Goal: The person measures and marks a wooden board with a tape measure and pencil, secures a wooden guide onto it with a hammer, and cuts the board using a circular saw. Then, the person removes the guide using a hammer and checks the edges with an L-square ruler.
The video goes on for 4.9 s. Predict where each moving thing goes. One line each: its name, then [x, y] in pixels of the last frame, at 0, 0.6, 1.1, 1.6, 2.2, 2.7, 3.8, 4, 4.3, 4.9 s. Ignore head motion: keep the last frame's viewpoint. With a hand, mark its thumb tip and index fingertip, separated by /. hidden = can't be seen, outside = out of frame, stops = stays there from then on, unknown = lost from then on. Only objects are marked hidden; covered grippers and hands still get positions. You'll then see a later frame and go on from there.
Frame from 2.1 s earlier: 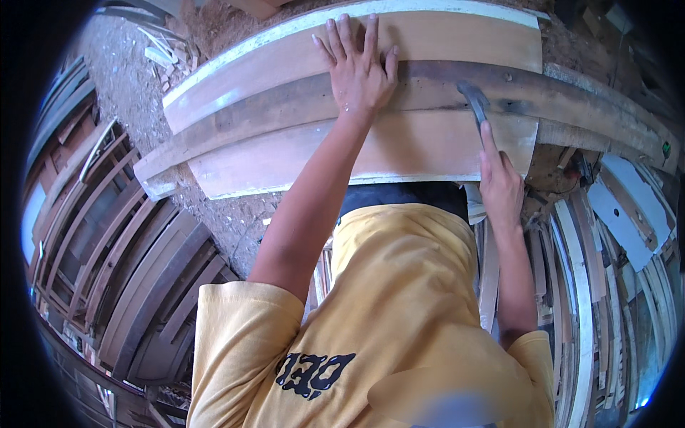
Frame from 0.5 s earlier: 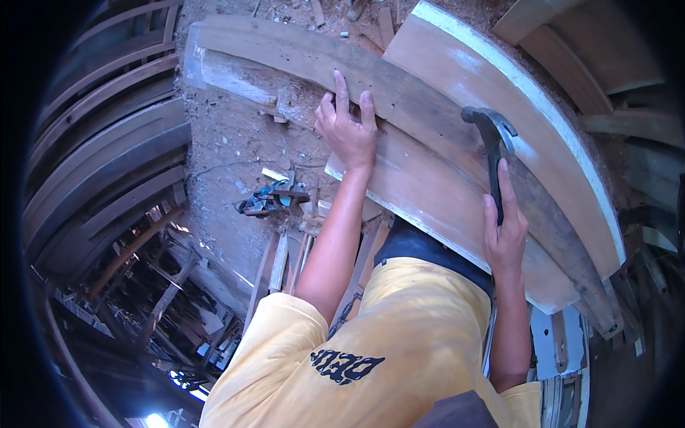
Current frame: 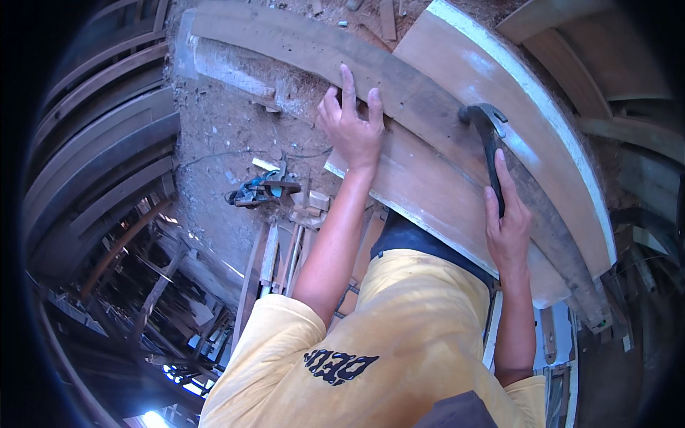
claw hammer: [490, 144] [481, 137] [429, 133] [479, 145] [501, 300] [488, 315] [558, 292] [544, 300] [514, 309] [471, 291]
long wooden guide plank: [433, 112] [431, 109] [443, 113] [446, 113] [550, 227] [549, 231] [535, 242] [531, 230] [533, 195] [572, 265]
left hand: [378, 92]/[347, 69] [380, 92]/[346, 69] [385, 87]/[351, 64] [382, 83]/[350, 61] [533, 212]/[546, 195] [544, 220]/[552, 205] [539, 226]/[543, 203] [535, 217]/[537, 192] [549, 204]/[550, 180] [588, 310]/[601, 305]
right hand: [489, 191]/[500, 153] [484, 184]/[493, 147] [456, 178]/[444, 151] [482, 190]/[492, 160] [490, 307]/[493, 309] [481, 317]/[479, 319] [549, 307]/[558, 304] [535, 310]/[540, 311] [501, 317]/[503, 318] [487, 279]/[486, 278]

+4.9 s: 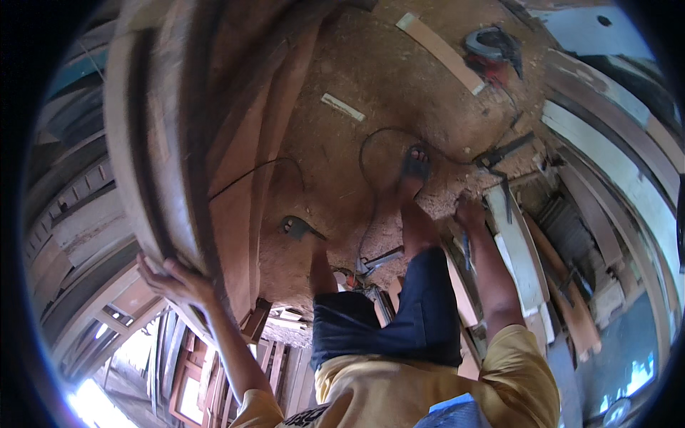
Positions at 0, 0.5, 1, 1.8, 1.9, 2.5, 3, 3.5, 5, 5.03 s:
red circular saw: [492, 53] [496, 95] [486, 220] [157, 332] [159, 325] [166, 327] [166, 319] [167, 319] [176, 318] [177, 319]
left hand: [167, 261]/[142, 255] [177, 248]/[150, 246] [192, 240]/[160, 238] [221, 329]/[227, 337] stops
right hand: [460, 202]/[466, 195] [474, 65]/[478, 57] [528, 193]/[537, 177] [153, 325]/[144, 313] [155, 318]/[147, 306] [162, 321]/[154, 307] [160, 313]/[154, 301] [159, 308]/[158, 306] [166, 315]/[165, 314] [167, 316]/[166, 315]

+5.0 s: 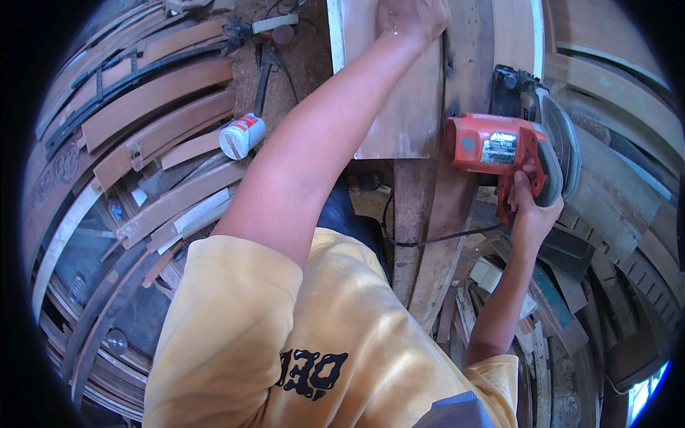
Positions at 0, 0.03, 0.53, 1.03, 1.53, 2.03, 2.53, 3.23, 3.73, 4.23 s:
red circular saw: [516, 142] [517, 139] [523, 97] [527, 60] [524, 22] outside outside outside outside outside
left hand: outside outside outside [442, 5]/outside [438, 13]/outside [438, 12]/outside [440, 17]/outside [386, 160]/[394, 167] unknown
right hand: [520, 174]/[528, 165] [521, 172]/[528, 162] [532, 124]/[539, 118] [536, 87]/[544, 80] [536, 49]/[541, 40] outside outside outside outside outside

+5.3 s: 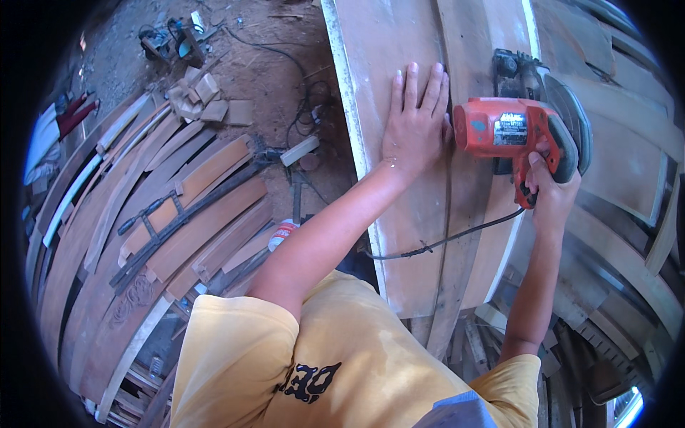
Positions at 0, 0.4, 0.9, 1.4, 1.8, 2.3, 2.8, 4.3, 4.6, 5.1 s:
red circular saw: [522, 123] [524, 83] [521, 31] outside [556, 40] [468, 381] [353, 369] hidden [359, 300] [359, 300]
left hand: [446, 118]/[442, 77] [449, 124]/[445, 80] [449, 125]/[445, 83] [449, 123]/[444, 82] [452, 116]/[448, 75] [436, 92]/[431, 53] [448, 238]/[466, 236] [415, 315]/[416, 323] [411, 322]/[415, 332] [406, 316]/[417, 311]
right hand: [533, 157]/[539, 144] [539, 105]/[542, 94] [537, 44]/[539, 35] outside [577, 55]/[588, 49] [457, 396]/[465, 395] [333, 361]/[332, 361] [343, 254]/[345, 255] [342, 255]/[348, 254] [390, 325]/[405, 325]

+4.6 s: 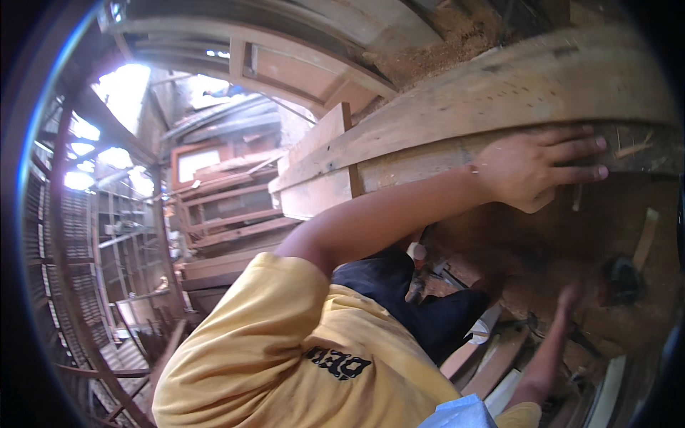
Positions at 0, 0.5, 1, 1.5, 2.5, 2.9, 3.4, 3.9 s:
long wooden guide plank: [369, 137] [369, 137] [321, 161] [302, 170] [281, 173] [254, 185] [302, 169] [293, 174]
left hand: [534, 178]/[582, 162] [364, 221]/[355, 201] [334, 181]/[307, 192] [336, 175]/[314, 183] [333, 177]/[318, 183] [322, 175]/[307, 181] [306, 202]/[298, 201] [292, 198]/[286, 200]
right hand: [559, 265]/[566, 255] [427, 255]/[426, 218] [408, 149]/[356, 109] [399, 136]/[346, 99] [317, 148]/[286, 104] [213, 177]/[205, 131] [401, 178]/[353, 129] [274, 216]/[260, 155]

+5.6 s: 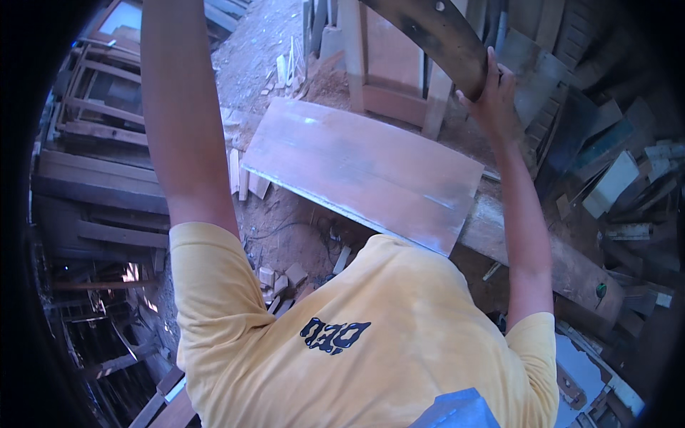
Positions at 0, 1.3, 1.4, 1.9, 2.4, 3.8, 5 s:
right hand: [463, 92]/[488, 51] [493, 287]/[503, 277] [482, 288]/[491, 281] [364, 329]/[367, 330] [389, 323]/[389, 323] [417, 355]/[414, 353] [500, 354]/[499, 349]

